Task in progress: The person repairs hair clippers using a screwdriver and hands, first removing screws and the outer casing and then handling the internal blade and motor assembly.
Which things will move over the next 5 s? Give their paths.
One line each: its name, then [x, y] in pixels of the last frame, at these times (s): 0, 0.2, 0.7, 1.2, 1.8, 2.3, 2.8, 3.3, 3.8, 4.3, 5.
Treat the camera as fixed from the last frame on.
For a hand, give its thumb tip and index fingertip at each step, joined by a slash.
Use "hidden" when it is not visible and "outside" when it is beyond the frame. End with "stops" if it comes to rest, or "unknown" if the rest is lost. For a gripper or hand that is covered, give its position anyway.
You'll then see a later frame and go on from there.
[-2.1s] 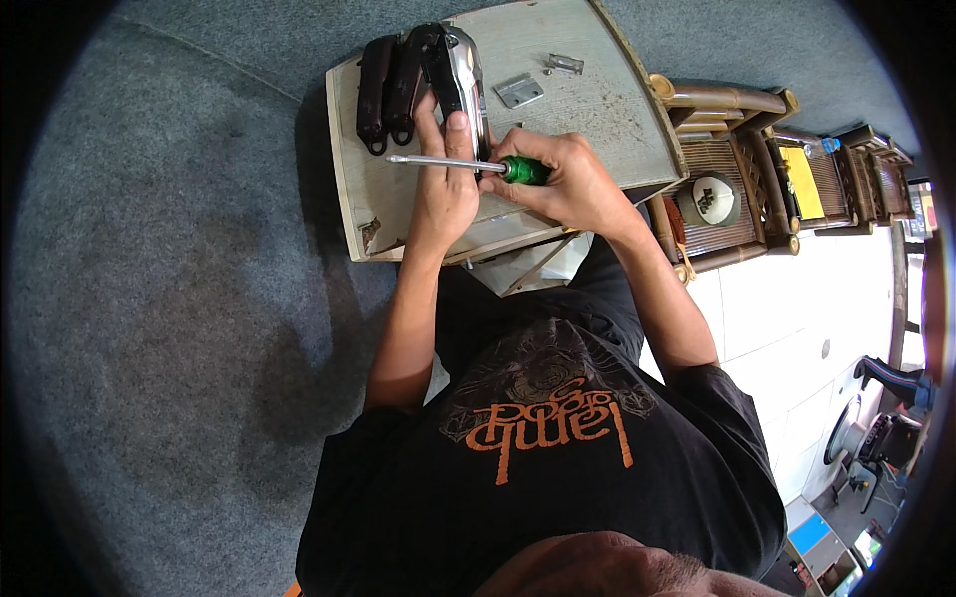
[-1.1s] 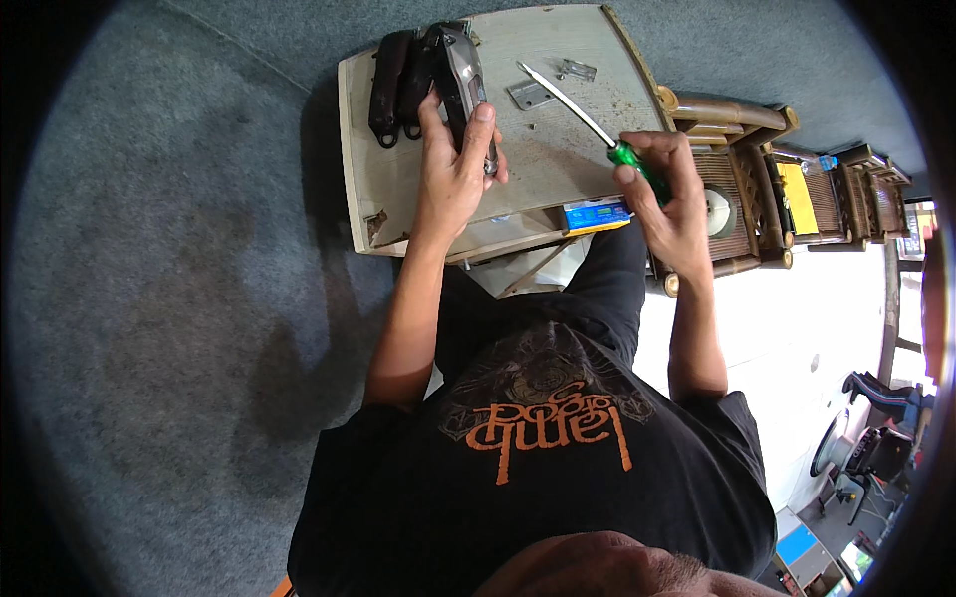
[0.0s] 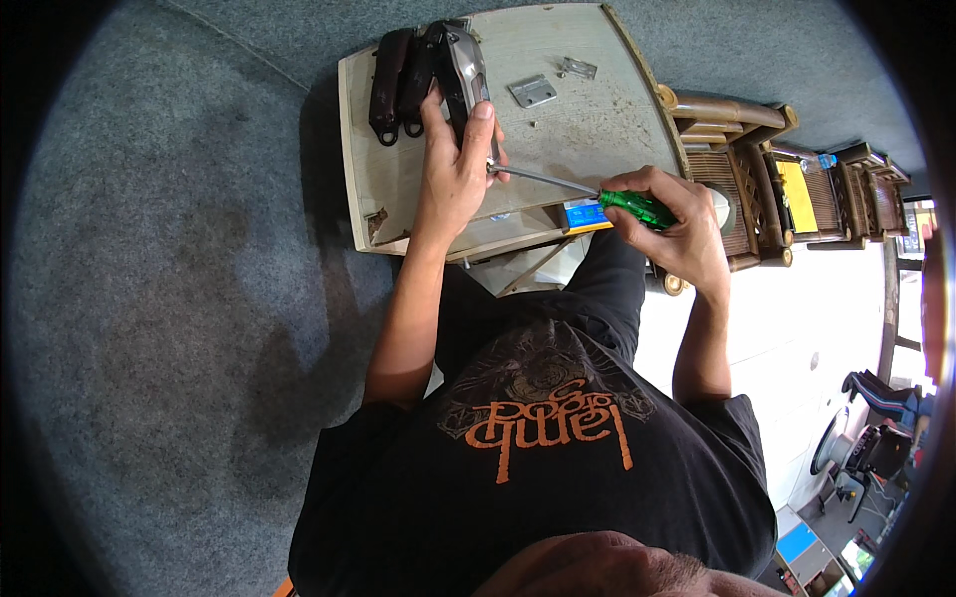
black and chrome hair clipper: [469, 87] [469, 86] [472, 89] [475, 92] [475, 92] [474, 92] [473, 91] [475, 90] [493, 94] stops
green-handled screwdriver: [596, 193] [596, 192] [600, 190] [602, 191] [606, 172] [602, 172] [601, 176] [598, 198] [603, 219] [597, 215] [594, 217]
left hand: [486, 106]/[472, 85] [485, 106]/[471, 86] [499, 111]/[462, 83] [466, 104]/[468, 83] [468, 104]/[467, 85] [465, 104]/[466, 82] [463, 104]/[466, 84] [469, 103]/[470, 82] [492, 109]/[483, 79] [477, 107]/[478, 79] [475, 109]/[479, 80]
right hand: [612, 212]/[611, 192] [611, 213]/[611, 193] [619, 212]/[617, 189] [630, 219]/[641, 182] [659, 184]/[664, 166] [650, 181]/[671, 148] [647, 194]/[675, 164] [636, 231]/[674, 188] [650, 260]/[676, 227] [647, 247]/[662, 221] [640, 247]/[662, 222]

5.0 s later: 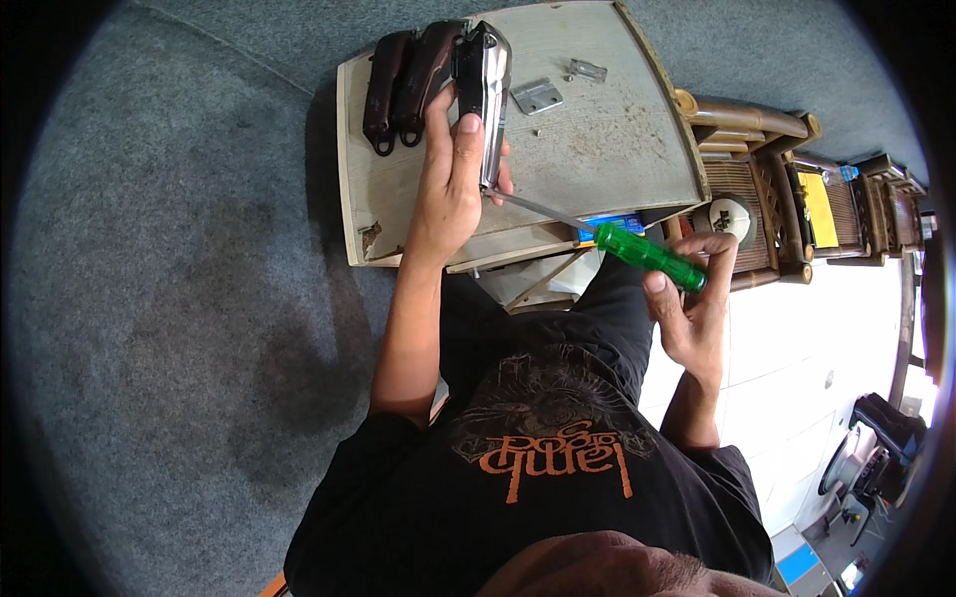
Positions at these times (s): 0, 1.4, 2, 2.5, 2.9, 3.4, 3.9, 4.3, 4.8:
black and chrome hair clipper: [484, 100] [485, 102] [485, 102] [485, 101] [487, 101] [481, 102] [460, 101] [457, 104] [464, 121]
green-handled screwdriver: [600, 234] [597, 238] [596, 232] [596, 231] [598, 233] [588, 243] [690, 120] [625, 66] [620, 72]
left hand: [469, 116]/[477, 85] [469, 118]/[473, 86] [471, 117]/[469, 85] [469, 117]/[466, 86] [473, 119]/[469, 86] [473, 116]/[467, 89] [481, 122]/[469, 98] [457, 121]/[469, 106] [456, 114]/[475, 126]
right hand: [648, 271]/[675, 242] [644, 276]/[669, 250] [646, 269]/[667, 251] [642, 267]/[671, 245] [632, 267]/[671, 253] [626, 263]/[628, 256] [645, 136]/[648, 136] [605, 75]/[619, 66] [604, 82]/[615, 68]

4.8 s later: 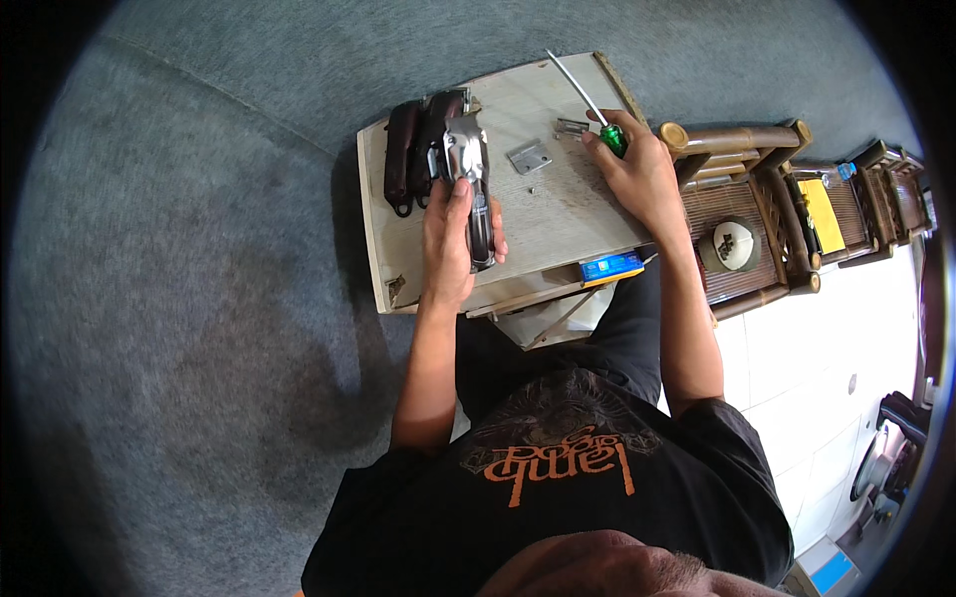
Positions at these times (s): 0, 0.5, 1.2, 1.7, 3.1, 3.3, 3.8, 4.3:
black and chrome hair clipper: [469, 185] [462, 203] [472, 229] [485, 256] [501, 257] [500, 255] [474, 253] [477, 244]
left hand: [461, 181]/[479, 188] [414, 187]/[481, 161] [490, 197]/[474, 173] [463, 218]/[490, 206] [501, 258]/[509, 209] [498, 253]/[509, 208] [450, 221]/[484, 197] [502, 231]/[476, 182]

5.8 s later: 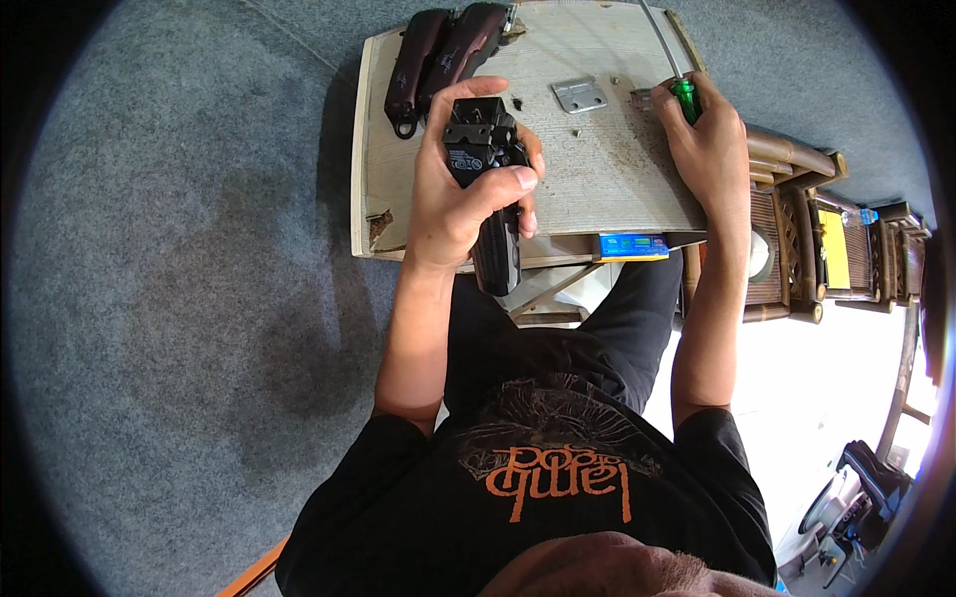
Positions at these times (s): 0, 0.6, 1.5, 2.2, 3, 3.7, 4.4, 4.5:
black and chrome hair clipper: [485, 182] [477, 182] [473, 181] [472, 184] [491, 185] [537, 191] stops
green-handled screwdriver: [680, 79] [679, 81] [681, 81] [680, 81] [682, 81] [687, 119] [650, 133] [654, 138]
small metal cutter blade: [641, 99] [640, 99] [641, 99] [640, 100] [645, 101] [621, 119] [581, 148] [581, 153]
left hand: [524, 171]/[507, 80] [541, 176]/[499, 78] [509, 168]/[479, 72] [528, 175]/[492, 73] [547, 173]/[511, 80] [576, 177]/[565, 115] [581, 180]/[571, 128] [581, 177]/[572, 137]
right hand: [660, 90]/[669, 94] [660, 91]/[669, 94] [660, 93]/[669, 97] [659, 92]/[667, 96] [660, 92]/[672, 96] [641, 125]/[637, 121] [597, 152]/[602, 148] [599, 154]/[603, 149]

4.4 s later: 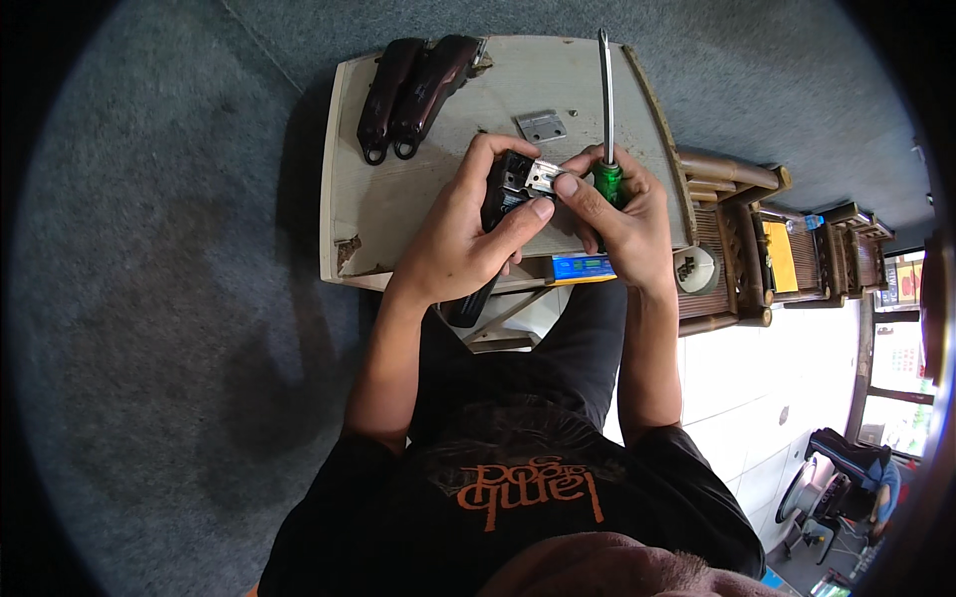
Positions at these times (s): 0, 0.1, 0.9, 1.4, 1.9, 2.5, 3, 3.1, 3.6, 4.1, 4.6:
black and chrome hair clipper: [496, 218] [498, 217] [500, 213] [503, 213] [496, 213] [471, 216] stops
green-handled screwdriver: [608, 161] [611, 165] [609, 166] [623, 159] [620, 158] [596, 205] [582, 205] [586, 200] [590, 199] [579, 194] [576, 189]
small metal cutter blade: [544, 176] [544, 181] [541, 175] [563, 159] [561, 161] [544, 246] [532, 247] [536, 244] [541, 240] [531, 226] [526, 217]
left hand: [544, 205]/[535, 157] [544, 203]/[535, 166] [536, 200]/[535, 169] [553, 225]/[535, 169] [544, 228]/[534, 158] [469, 135]/[477, 141] [452, 127]/[462, 142] [453, 128]/[463, 142] [454, 131]/[462, 138] [457, 132]/[459, 135] [479, 141]/[466, 132]
right hand: [560, 179]/[562, 175] [561, 181]/[563, 177] [563, 176]/[566, 172] [581, 163]/[580, 168] [579, 164]/[579, 169] [559, 235]/[560, 224] [551, 234]/[553, 225] [552, 234]/[554, 226] [556, 225]/[565, 223] [550, 220]/[559, 216] [546, 213]/[551, 208]

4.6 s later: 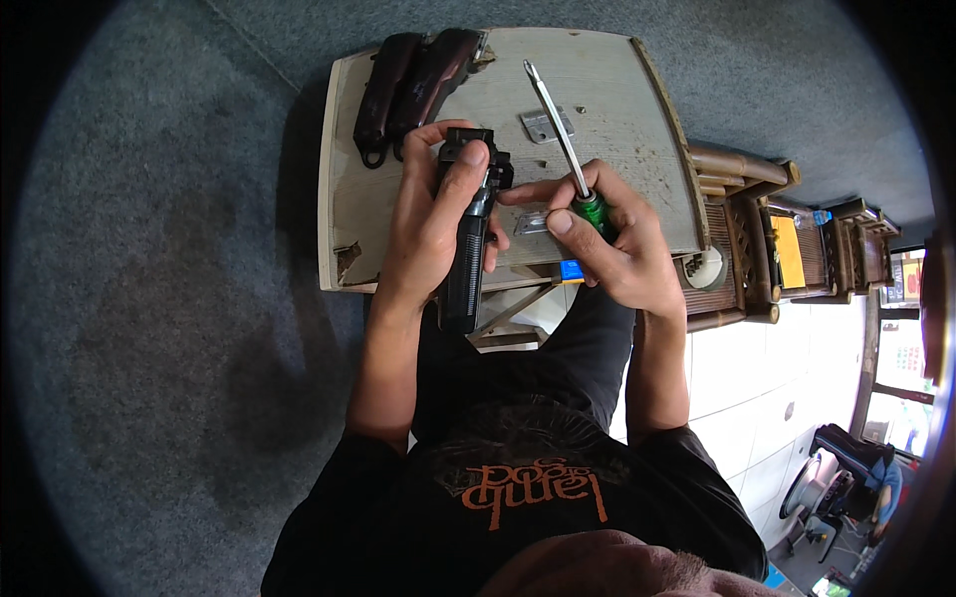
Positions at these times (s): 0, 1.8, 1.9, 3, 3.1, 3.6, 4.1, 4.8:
black and chrome hair clipper: [472, 221] [507, 227] [507, 227] [541, 246] [540, 246] [541, 231] [527, 257] [522, 259]
green-handled screwdriver: [584, 193] [609, 210] [609, 210] [642, 248] [642, 245] [637, 216] [619, 196] [614, 204]
small metal cutter blade: [532, 222] [535, 197] [535, 197] [567, 234] [565, 236] [566, 219] [549, 207] [548, 218]
left hand: [481, 144]/[467, 132] [539, 235]/[520, 167] [540, 236]/[522, 171] [581, 255]/[558, 189] [583, 258]/[562, 189] [573, 246]/[557, 181] [523, 202]/[548, 187] [524, 211]/[548, 198]
right hand: [552, 219]/[557, 212] [552, 207]/[568, 192] [552, 207]/[568, 193] [566, 233]/[594, 213] [565, 234]/[593, 213] [570, 220]/[586, 202] [562, 209]/[575, 195] [563, 216]/[577, 203]

